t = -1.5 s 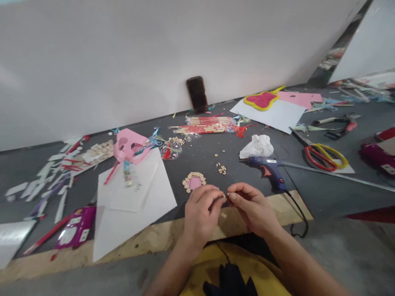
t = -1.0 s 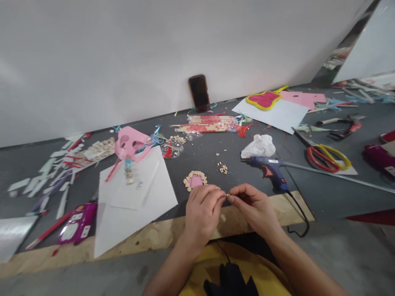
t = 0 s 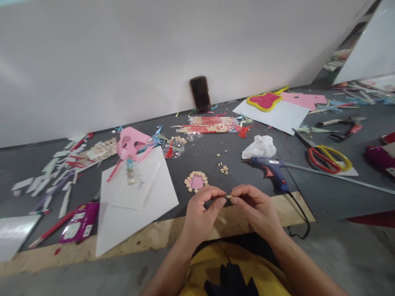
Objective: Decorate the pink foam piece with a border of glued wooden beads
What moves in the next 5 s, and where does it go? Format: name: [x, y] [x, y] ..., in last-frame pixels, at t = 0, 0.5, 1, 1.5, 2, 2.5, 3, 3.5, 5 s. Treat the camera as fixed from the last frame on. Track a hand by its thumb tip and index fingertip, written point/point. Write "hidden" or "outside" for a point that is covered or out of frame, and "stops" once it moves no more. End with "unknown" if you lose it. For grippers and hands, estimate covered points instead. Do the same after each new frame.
blue hot glue gun: [272, 169] [272, 169] [272, 169] [272, 169] [272, 169] [272, 169] [272, 169] [282, 166] hidden
crumpled white tissue: [260, 147] [260, 147] [260, 147] [260, 147] [260, 147] [260, 147] [260, 147] [260, 147] [293, 147]
small glued cluster of wooden beads: [228, 197] [227, 202] [228, 207] [227, 203] [259, 173] [227, 194] stops
left hand: [223, 197]/[225, 197] [224, 201]/[226, 206] [228, 204]/[227, 210] [225, 203]/[225, 207] [182, 176]/[180, 168] [217, 166]/[219, 164] [219, 164]/[220, 166] [215, 177]/[214, 177] [284, 154]/[288, 155]
right hand: [231, 198]/[233, 197] [229, 205]/[225, 197] [229, 208]/[223, 207] [230, 204]/[226, 207] [262, 177]/[259, 176] [237, 189]/[230, 186] [279, 176]/[282, 172] [280, 174]/[281, 174] unknown

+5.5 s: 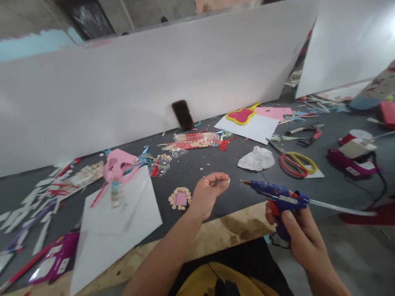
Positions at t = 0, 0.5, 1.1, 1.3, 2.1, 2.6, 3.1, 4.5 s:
blue hot glue gun: [281, 199] [257, 203] [252, 207] [253, 207] [255, 206] [251, 205] [254, 191] [259, 181]
small wooden bead: [229, 180] [213, 193] [210, 195] [210, 196] [209, 196] [208, 195] [199, 198] [194, 214]
left hand: [229, 180]/[229, 179] [215, 194]/[213, 190] [211, 196]/[210, 193] [211, 196]/[210, 193] [210, 196]/[208, 194] [209, 196]/[208, 193] [198, 198]/[197, 196] [195, 212]/[198, 215]
right hand: [284, 209]/[278, 197] [260, 216]/[257, 210] [257, 220]/[251, 215] [257, 220]/[252, 216] [257, 220]/[251, 212] [255, 219]/[251, 212] [253, 202]/[252, 197] [207, 213]/[203, 210]

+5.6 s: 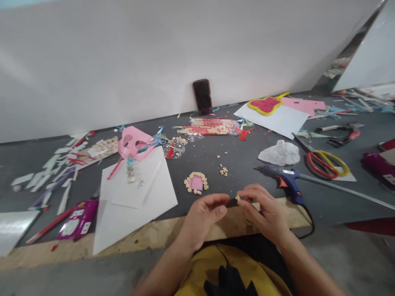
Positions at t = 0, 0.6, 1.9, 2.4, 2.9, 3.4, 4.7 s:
blue hot glue gun: [286, 178] [286, 178] [286, 178] [286, 178] [286, 178] [286, 178] [305, 194]
small glued cluster of wooden beads: [238, 198] [233, 194] hidden [227, 197] stops
small wooden bead: hidden hidden [215, 190] [195, 201] hidden hidden [224, 205]
left hand: [227, 204]/[227, 197] [217, 159]/[218, 156] [215, 189]/[214, 188] [196, 203]/[196, 201] [234, 218]/[238, 219] [240, 208]/[242, 208] [224, 205]/[224, 202]
right hand: [240, 199]/[237, 196] [240, 197]/[236, 187] [278, 183]/[278, 184] [235, 188]/[229, 181] [246, 191]/[239, 186] [260, 193]/[249, 188] [298, 196]/[290, 194]

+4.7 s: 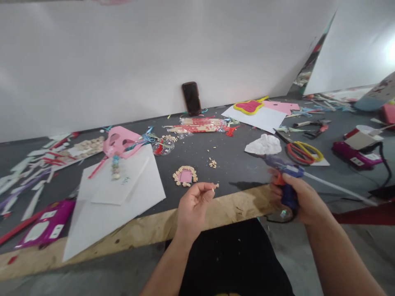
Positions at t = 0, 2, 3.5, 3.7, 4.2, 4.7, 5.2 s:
blue hot glue gun: [286, 173] [257, 202] [260, 205] [260, 205] stops
left hand: [212, 189]/[212, 188] [213, 189]/[213, 189] [214, 192]/[213, 193] stops
right hand: [280, 174]/[274, 177] [254, 210]/[247, 184] [252, 214]/[250, 222] [252, 214]/[249, 219] [253, 217]/[248, 219] [254, 219]/[250, 224] [256, 220]/[251, 226]

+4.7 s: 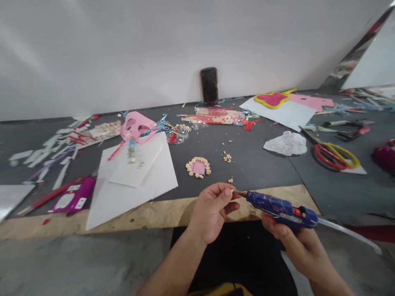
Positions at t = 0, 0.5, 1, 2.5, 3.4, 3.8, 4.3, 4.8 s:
blue hot glue gun: [283, 210] [284, 211] [285, 213] [286, 213] [285, 211] [288, 214] stops
right hand: [274, 223]/[268, 227] [276, 224]/[269, 229] [275, 224]/[269, 231] [276, 224]/[267, 226] [283, 218]/[284, 240] [286, 222]/[272, 228] [278, 222]/[274, 227] [273, 220]/[272, 213]

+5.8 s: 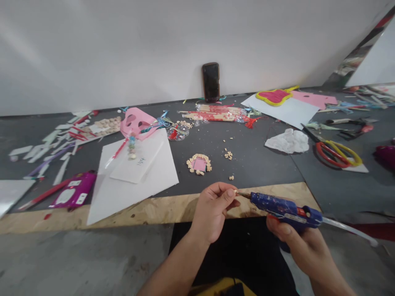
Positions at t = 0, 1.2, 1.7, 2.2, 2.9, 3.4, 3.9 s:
blue hot glue gun: [288, 212] [295, 212] [292, 198] [296, 196] [303, 199] [302, 199] hidden
small wooden bead: [236, 192] [235, 192] [235, 196] [239, 201] [240, 202] [240, 203] [236, 200]
left hand: [236, 189]/[235, 191] [237, 189]/[234, 192] [237, 194]/[234, 196] [241, 199]/[237, 200] [243, 200]/[239, 202] [242, 201]/[238, 202] [239, 197]/[235, 198]
right hand: [275, 221]/[272, 223] [289, 219]/[277, 224] [291, 199]/[274, 207] [304, 229]/[282, 203] [301, 228]/[289, 185] [302, 213]/[280, 190] unknown

